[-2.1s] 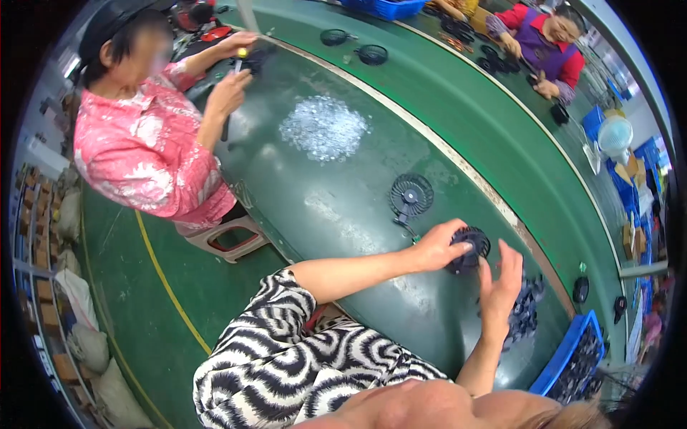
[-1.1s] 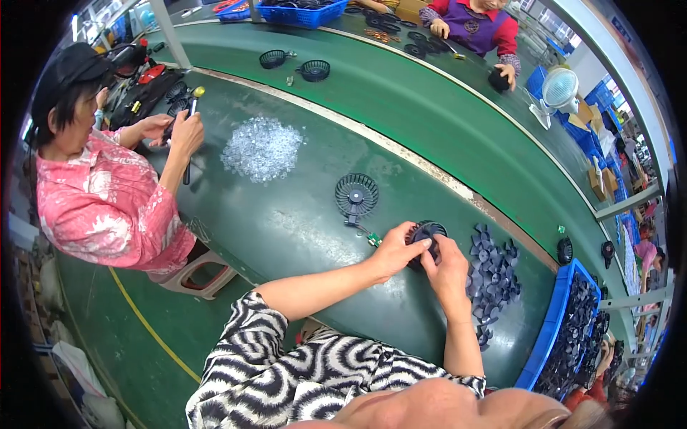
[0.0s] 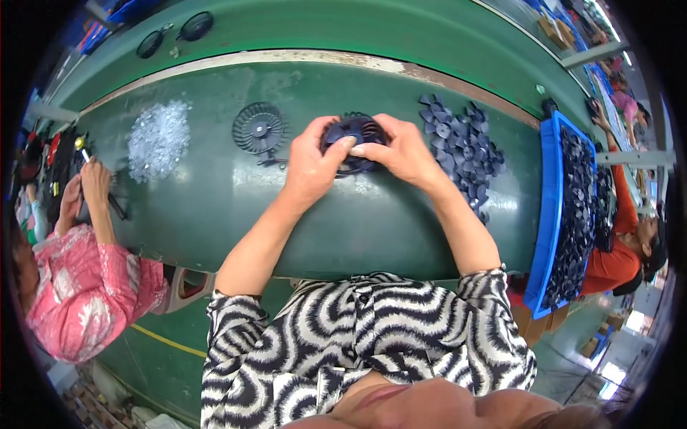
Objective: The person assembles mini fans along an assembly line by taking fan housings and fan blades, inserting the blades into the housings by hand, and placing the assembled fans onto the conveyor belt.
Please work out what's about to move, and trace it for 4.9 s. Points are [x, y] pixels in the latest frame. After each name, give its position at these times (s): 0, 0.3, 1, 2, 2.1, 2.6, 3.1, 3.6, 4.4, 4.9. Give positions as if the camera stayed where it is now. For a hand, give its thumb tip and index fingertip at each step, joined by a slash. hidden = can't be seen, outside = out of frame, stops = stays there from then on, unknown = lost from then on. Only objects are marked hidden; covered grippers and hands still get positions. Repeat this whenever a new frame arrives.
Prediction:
black fan housing: [353, 142] [368, 106] [561, 104] stops
black fan housing: [260, 128] [260, 128] [342, 147] [327, 128] [323, 129] [319, 139] [526, 31] stops
black fan housing: [196, 27] [196, 27] [196, 27] [196, 27] [196, 27] [196, 27] [196, 27] [196, 27] [292, 32] [260, 118]
black fan housing: [150, 44] [150, 44] [150, 44] [150, 44] [150, 44] [150, 44] [150, 44] [150, 44] [230, 51] [212, 133]
dark blue fan blade: [350, 139] [358, 107] [561, 105] stops
dark blue fan blade: hidden hidden [421, 102] [318, 133] [310, 131] [312, 138] [527, 32] stops
left hand: [349, 139]/[343, 123] [298, 108]/[289, 91] [329, 127]/[334, 127] [322, 115]/[337, 116] [335, 122]/[338, 118] [337, 138]/[333, 126] [312, 122]/[308, 113] [324, 83]/[320, 56] [270, 35]/[277, 24] [248, 132]/[261, 111]
right hand: [355, 151]/[366, 137] [365, 111]/[369, 108] [428, 95]/[426, 86] [340, 144]/[339, 122] [340, 142]/[341, 121] [348, 145]/[353, 126] [388, 81]/[394, 60] [321, 204]/[320, 175] [319, 209]/[317, 183] [320, 205]/[319, 180]

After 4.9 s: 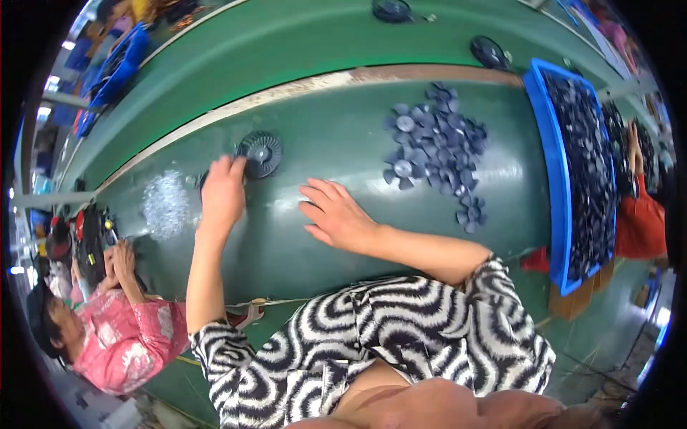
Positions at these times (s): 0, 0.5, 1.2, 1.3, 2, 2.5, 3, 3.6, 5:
black fan housing: [260, 153] [280, 185] [281, 176] [290, 175] [254, 179] [255, 202] [261, 173] [260, 184] [284, 178]
black fan housing: [208, 182] [214, 206] stops
dark blue fan blade: hidden hidden [364, 164] [350, 178] [334, 193] [356, 181] [317, 165] [311, 169] [311, 169]
left hand: [233, 176]/[239, 156] [277, 164]/[276, 160] [304, 163]/[313, 164] [308, 156]/[316, 159] [287, 157]/[297, 146] [310, 169]/[317, 156] [289, 149]/[306, 150] [314, 164]/[314, 157] [309, 170]/[301, 159]
right hand: [312, 227]/[304, 205] [360, 154]/[355, 127] [372, 143]/[368, 122] [357, 168]/[352, 149] [344, 213]/[333, 189] [361, 191]/[358, 173] [329, 176]/[325, 151] [320, 174]/[314, 153] [321, 173]/[328, 160]

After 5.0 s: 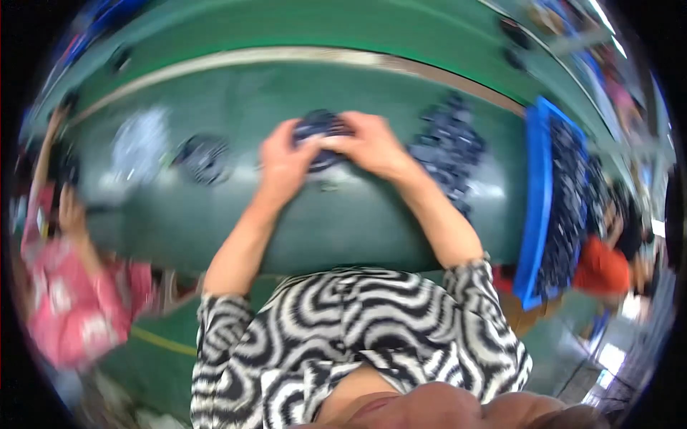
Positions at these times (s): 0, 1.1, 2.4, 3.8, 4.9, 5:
black fan housing: [321, 138] [324, 144] [293, 136] [306, 109] [508, 69] [508, 69]
dark blue fan blade: [320, 136] [331, 137] [302, 136] [307, 114] [507, 70] [507, 70]
left hand: [320, 137]/[311, 124] [344, 133]/[335, 118] [326, 134]/[329, 117] [321, 136]/[315, 123] [314, 148]/[306, 126] [304, 146]/[294, 122]
right hand: [328, 143]/[337, 132] [348, 141]/[342, 116] [334, 156]/[332, 127] [339, 144]/[346, 110] [457, 108]/[462, 92] [459, 104]/[463, 89]

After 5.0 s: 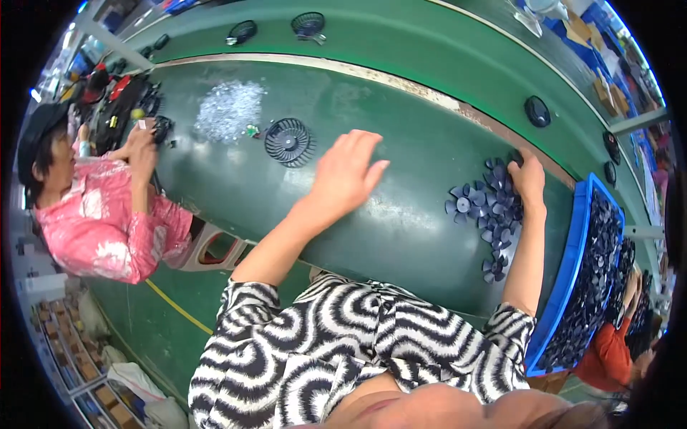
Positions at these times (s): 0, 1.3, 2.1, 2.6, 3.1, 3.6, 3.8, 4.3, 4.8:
black fan housing: [289, 142] [289, 142] [360, 166] [392, 156] [394, 157] [401, 155] [402, 155] [396, 147] [415, 145]
black fan housing: [308, 25] [354, 26] [338, 87] stops
black fan housing: [243, 31] [311, 26] [282, 100] stops
dark blue fan blade: [515, 160] [387, 161] [420, 186] [460, 176] [394, 148] [404, 146] [403, 147] [394, 143] [416, 146]
left hand: [376, 164]/[373, 141] [333, 39]/[346, 33] [362, 147]/[367, 138] [381, 134]/[390, 144] [397, 157]/[396, 152] [400, 164]/[398, 156] [402, 164]/[399, 157] [394, 153]/[390, 146] [381, 143]/[372, 126]
right hand: [514, 163]/[520, 150] [407, 202]/[416, 184] [414, 199]/[419, 177] [444, 191]/[460, 174] [398, 177]/[404, 154] [401, 181]/[406, 157] [401, 182]/[407, 159] [413, 166]/[427, 140] [402, 153]/[410, 153]

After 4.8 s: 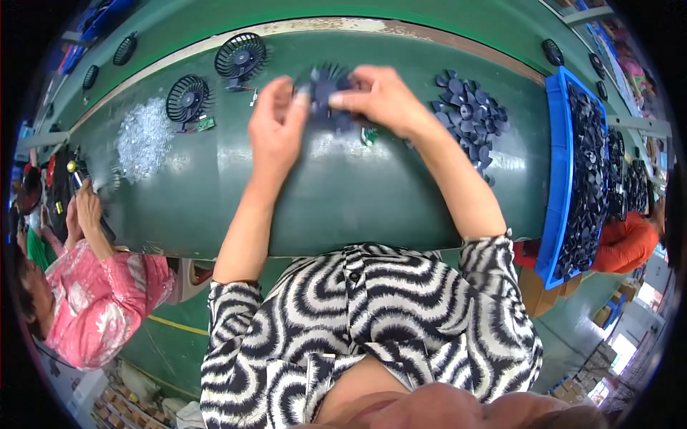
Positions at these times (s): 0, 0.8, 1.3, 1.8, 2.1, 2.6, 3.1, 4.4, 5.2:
black fan housing: [328, 94] outside stops
black fan housing: [240, 56] [308, 106] [304, 109] [302, 102] [310, 100] [317, 107] [317, 109] [492, 27] [492, 27]
black fan housing: [187, 99] [187, 99] [187, 99] [187, 99] [187, 99] [187, 99] [187, 99] [311, 92] [313, 109]
dark blue fan blade: [326, 99] [444, 2] stops
dark blue fan blade: hidden [403, 123] [375, 121] [375, 129] [380, 112] [314, 108] [317, 108] [491, 29] [491, 29]
dark blue fan blade: hidden hidden hidden hidden hidden hidden hidden [368, 119] [316, 107]
left hand: [304, 98]/[289, 84] [299, 103]/[285, 89] [294, 99]/[300, 97] [278, 88]/[303, 94] [287, 86]/[311, 92] [315, 102]/[315, 94] [298, 104]/[283, 91] [291, 96]/[286, 87] [306, 101]/[307, 93]
right hand: [332, 100]/[344, 97] [401, 141]/[399, 126] [402, 112]/[406, 97] [382, 141]/[377, 122] [382, 122]/[385, 97] [325, 124]/[317, 95] [324, 109]/[344, 103] [353, 136]/[355, 107] [320, 118]/[315, 86]

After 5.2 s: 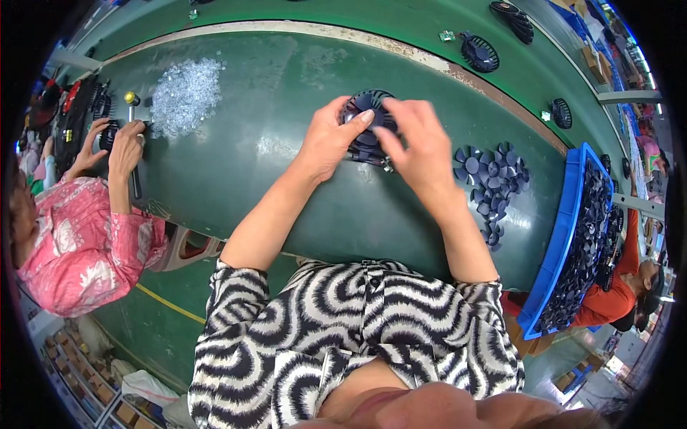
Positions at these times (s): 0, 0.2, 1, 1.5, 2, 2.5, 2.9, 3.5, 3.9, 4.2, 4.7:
black fan housing: [369, 122] [376, 128] [481, 41] stops
black fan housing: outside outside outside outside [382, 54] [351, 142] [394, 120] [399, 138] [399, 135] [403, 147] [388, 123]
dark blue fan blade: [367, 120] [374, 128] [481, 43] stops
dark blue fan blade: hidden hidden [463, 159] [389, 169] [427, 146] [434, 154] [447, 148] [386, 129] [384, 131] [391, 141] [378, 125]
left hand: [373, 114]/[372, 106] [371, 120]/[368, 113] [361, 111]/[359, 100] [389, 76]/[385, 50] [387, 59]/[393, 43] [358, 115]/[367, 105] [373, 99]/[373, 106] [389, 130]/[388, 122] [389, 131]/[386, 121] [397, 140]/[392, 128] [379, 123]/[375, 107]
right hand: [382, 133]/[388, 104] [378, 138]/[388, 115] [469, 172]/[471, 150] [386, 178]/[389, 159] [423, 164]/[428, 148] [439, 168]/[438, 155] [440, 159]/[455, 140] [391, 154]/[398, 129] [405, 152]/[416, 127] [396, 155]/[402, 132] [407, 141]/[422, 110]

